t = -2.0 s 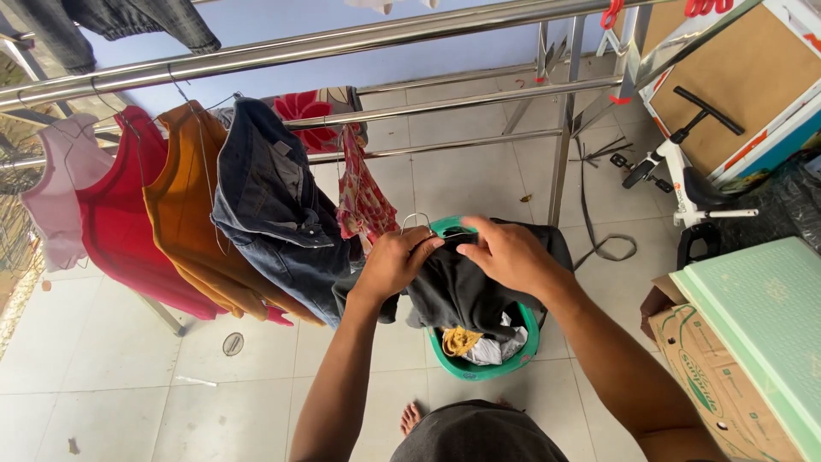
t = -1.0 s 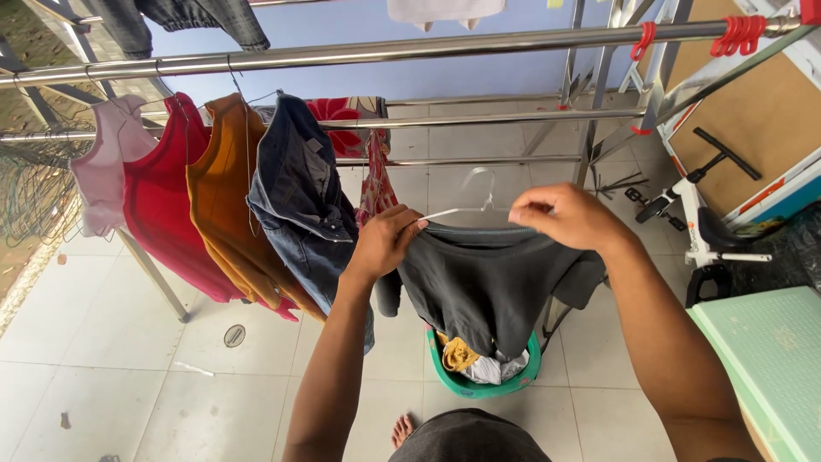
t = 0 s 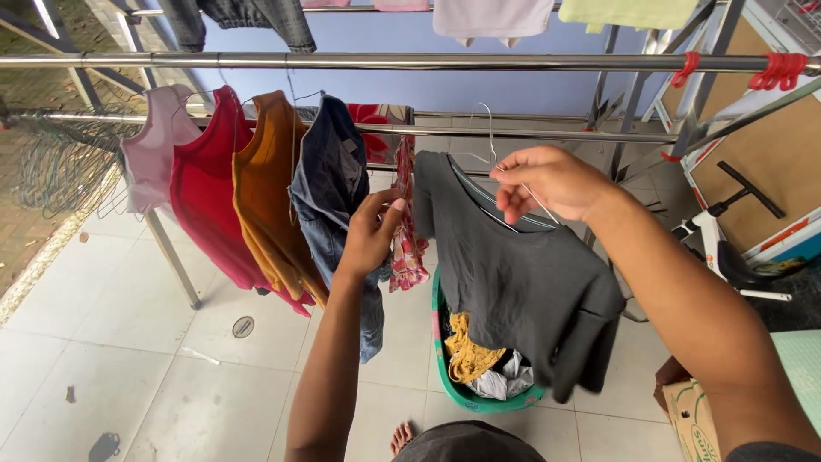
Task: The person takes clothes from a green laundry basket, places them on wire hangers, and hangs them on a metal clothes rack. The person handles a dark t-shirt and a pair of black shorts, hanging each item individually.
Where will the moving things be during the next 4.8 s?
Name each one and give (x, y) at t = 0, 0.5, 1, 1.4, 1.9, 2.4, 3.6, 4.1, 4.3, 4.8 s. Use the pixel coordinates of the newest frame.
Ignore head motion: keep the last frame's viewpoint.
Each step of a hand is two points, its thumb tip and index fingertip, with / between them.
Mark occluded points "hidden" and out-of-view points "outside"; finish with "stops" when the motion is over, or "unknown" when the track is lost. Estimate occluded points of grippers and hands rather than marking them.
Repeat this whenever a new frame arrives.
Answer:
dark t-shirt: (526, 285) (404, 264) (361, 245) (328, 242) (386, 212) (452, 164) (340, 198) (349, 172) (354, 167) (349, 176)
wire hanger: (494, 177) (404, 119) (330, 133) (300, 127) (378, 90) (435, 53) (321, 101) (303, 74) stops
left hand: (402, 204)/(402, 195) (408, 165)/(415, 158) (369, 185)/(367, 175) (332, 172)/(343, 168) (406, 189)/(408, 189) (387, 196)/(384, 198) (343, 161)/(346, 155) (330, 189)/(333, 166) (347, 178)/(335, 159) (317, 158)/(323, 145)
right hand: (500, 177)/(493, 180) (412, 112)/(410, 100) (352, 135)/(357, 120) (356, 129)/(358, 113) (443, 149)/(439, 124) (469, 139)/(460, 116) (350, 125)/(353, 111) (401, 132)/(403, 127) (405, 155)/(409, 149) (409, 162)/(409, 150)

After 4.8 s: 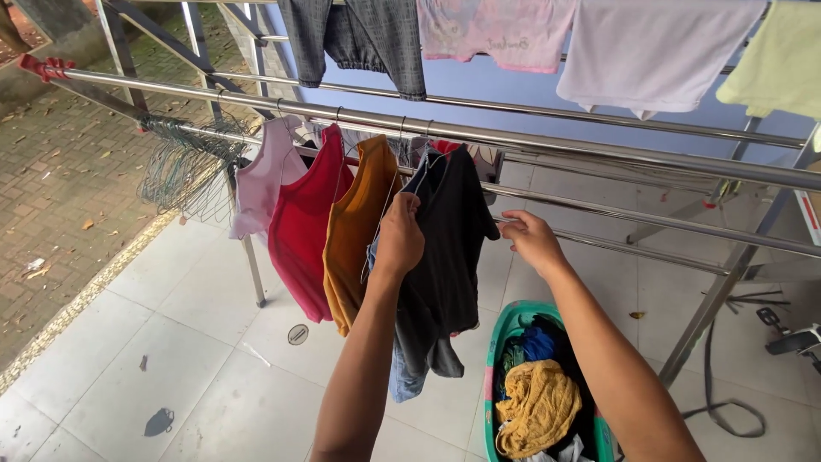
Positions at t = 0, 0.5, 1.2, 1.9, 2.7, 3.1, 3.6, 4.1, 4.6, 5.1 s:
dark t-shirt: (449, 257) (449, 257) (449, 257) (447, 292) (467, 278) (444, 276) (445, 280) (458, 265) stops
wire hanger: (426, 169) (426, 169) (426, 169) (457, 185) (448, 180) (440, 182) stops
blue denim jeans: (400, 250) (411, 250) (415, 267) (389, 235) stops
left hand: (407, 214)/(417, 202) (436, 213)/(446, 190) (394, 222)/(407, 195) (463, 231)/(472, 208) (416, 269)/(407, 231) (387, 353)/(381, 355) (380, 376)/(387, 399) (489, 395)/(479, 396) (503, 395)/(495, 386) (497, 437)/(487, 433)
right hand: (503, 231)/(503, 215) (529, 244)/(528, 228) (550, 300)/(554, 286) (569, 327)/(572, 315) (625, 302)/(616, 287) (585, 311)/(577, 307) (603, 342)/(598, 341) (625, 352)/(620, 350) (634, 365)/(639, 360) (624, 424)/(629, 419)

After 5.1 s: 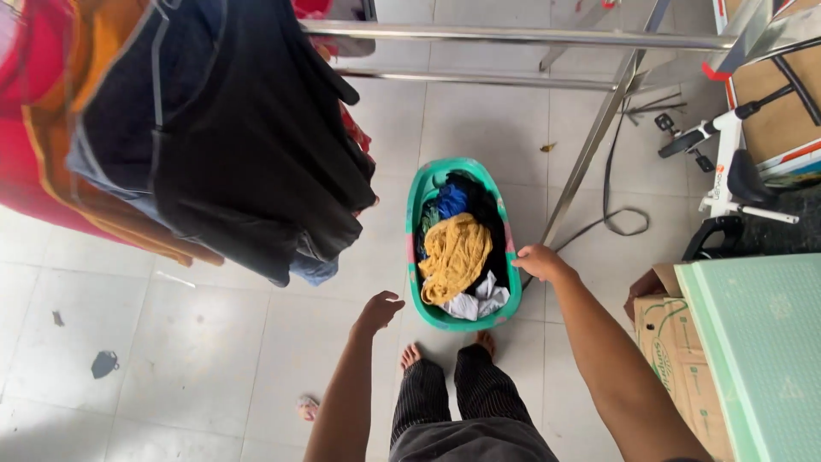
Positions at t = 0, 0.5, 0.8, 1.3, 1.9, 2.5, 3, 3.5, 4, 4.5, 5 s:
black shorts with white lining: (490, 280) (490, 280) (490, 280) (482, 256) (485, 241) (515, 198) (514, 235) (505, 238) (505, 270) (504, 255) (546, 240)
left hand: (404, 302)/(397, 299) (429, 332)/(422, 327) (425, 319)/(416, 312) (435, 291)/(428, 284) (434, 291)/(435, 291) (475, 185)/(474, 167) (540, 160)/(482, 104) (432, 130)/(453, 131) (447, 153)/(442, 155) (442, 180)/(438, 183) (462, 190)/(455, 170)
right hand: (512, 264)/(520, 256) (492, 284)/(498, 276) (484, 300)/(489, 293) (485, 245)/(499, 236) (490, 219)/(499, 232) (514, 167)/(506, 159) outside (587, 195)/(572, 104) (543, 150)/(544, 148) (587, 99)/(583, 104) (652, 68)/(667, 76)

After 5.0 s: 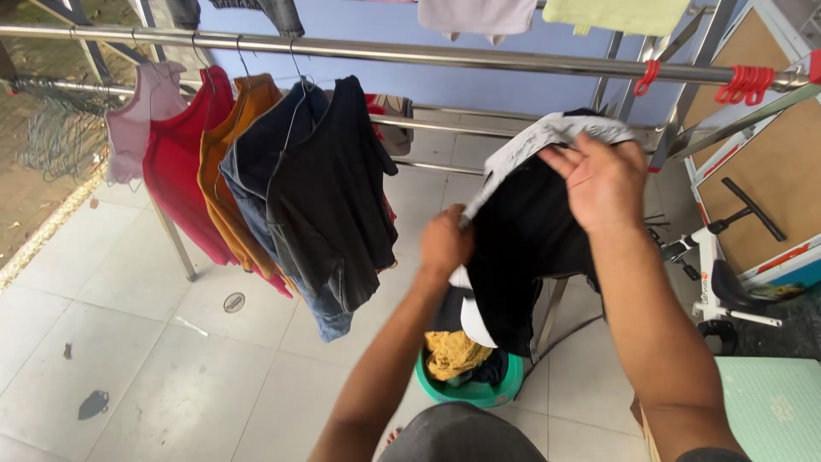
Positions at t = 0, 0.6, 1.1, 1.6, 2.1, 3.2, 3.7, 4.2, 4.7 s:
black shorts with white lining: (526, 237) (451, 231) (468, 233) (487, 262) (478, 234) (442, 263) (537, 186) (543, 145) (528, 147)
left hand: (469, 225)/(465, 211) (440, 161)/(453, 142) (359, 198)/(358, 181) (378, 243)/(377, 226) (337, 191)/(349, 198) (390, 239)/(405, 198) (497, 268)/(494, 267) (508, 192)/(515, 198) (469, 193)/(464, 176)
right hand: (579, 127)/(587, 130) (505, 185)/(516, 203) (582, 165)/(588, 151) (618, 170)/(596, 160) (655, 161)/(644, 143) (469, 205)/(458, 203) (555, 128)/(536, 119) (557, 27)/(556, 22) (506, 48)/(513, 13)

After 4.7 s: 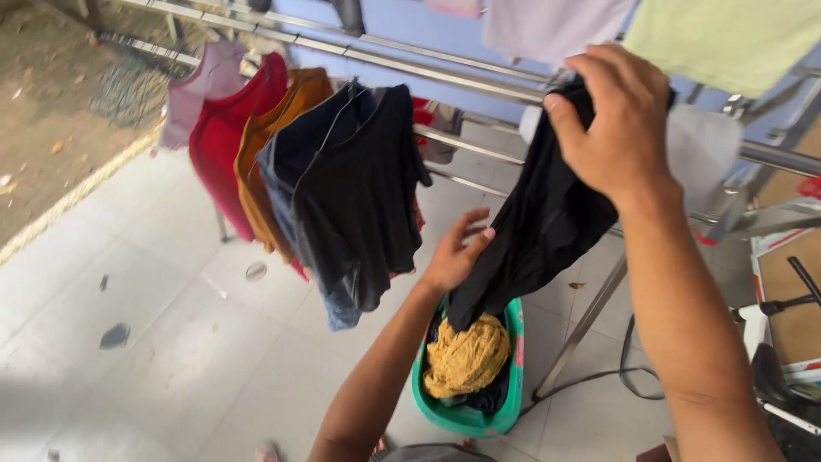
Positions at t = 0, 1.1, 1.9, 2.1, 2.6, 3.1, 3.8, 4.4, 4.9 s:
wire hanger: hidden hidden (195, 105) (195, 105) (175, 107) (154, 103) (149, 104) (145, 117) (143, 111)
left hand: (489, 233)/(489, 212) (56, 232)/(62, 225) (105, 123)/(116, 125) (118, 107)/(129, 111) (140, 106)/(154, 111) (155, 89)/(178, 103) (156, 102)/(155, 112) (151, 113)/(153, 125) (145, 129)/(146, 144)
right hand: (554, 98)/(569, 62) (140, 203)/(155, 186) (202, 95)/(206, 90) (191, 93)/(205, 99) (179, 96)/(187, 99) (156, 97)/(157, 97) (210, 111)/(216, 108) (220, 116)/(233, 114) (135, 99)/(157, 97)

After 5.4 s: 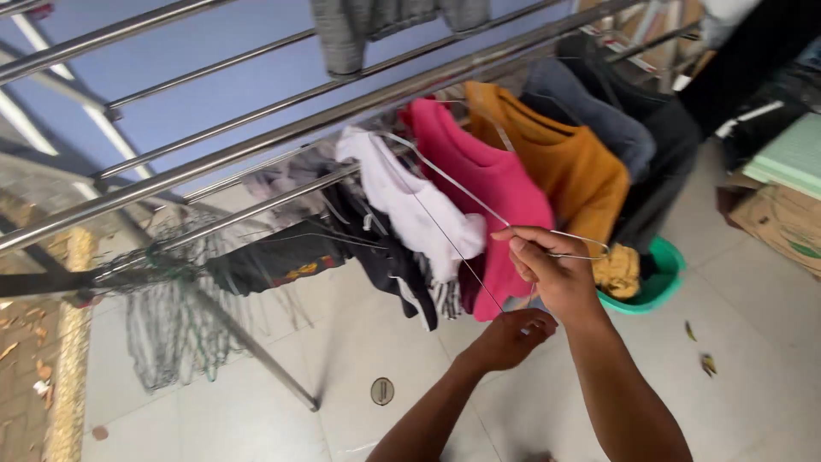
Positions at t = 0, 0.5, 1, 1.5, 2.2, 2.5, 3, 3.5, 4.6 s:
black shorts with white lining: (744, 58) (744, 58) (744, 58) (744, 19) (745, 32) (776, 41) (767, 69) (783, 95) (776, 100)
wire hanger: (494, 225) outside outside outside outside outside outside outside outside
left hand: (541, 330)/(553, 327) (772, 238)/(769, 246) (798, 13)/(760, 20) outside outside/(764, 8) (771, 14)/(682, 49) (721, 70)/(699, 81) outside/(797, 8) (711, 93)/(716, 83)
right hand: (515, 241)/(501, 234) outside outside outside outside outside outside outside outside

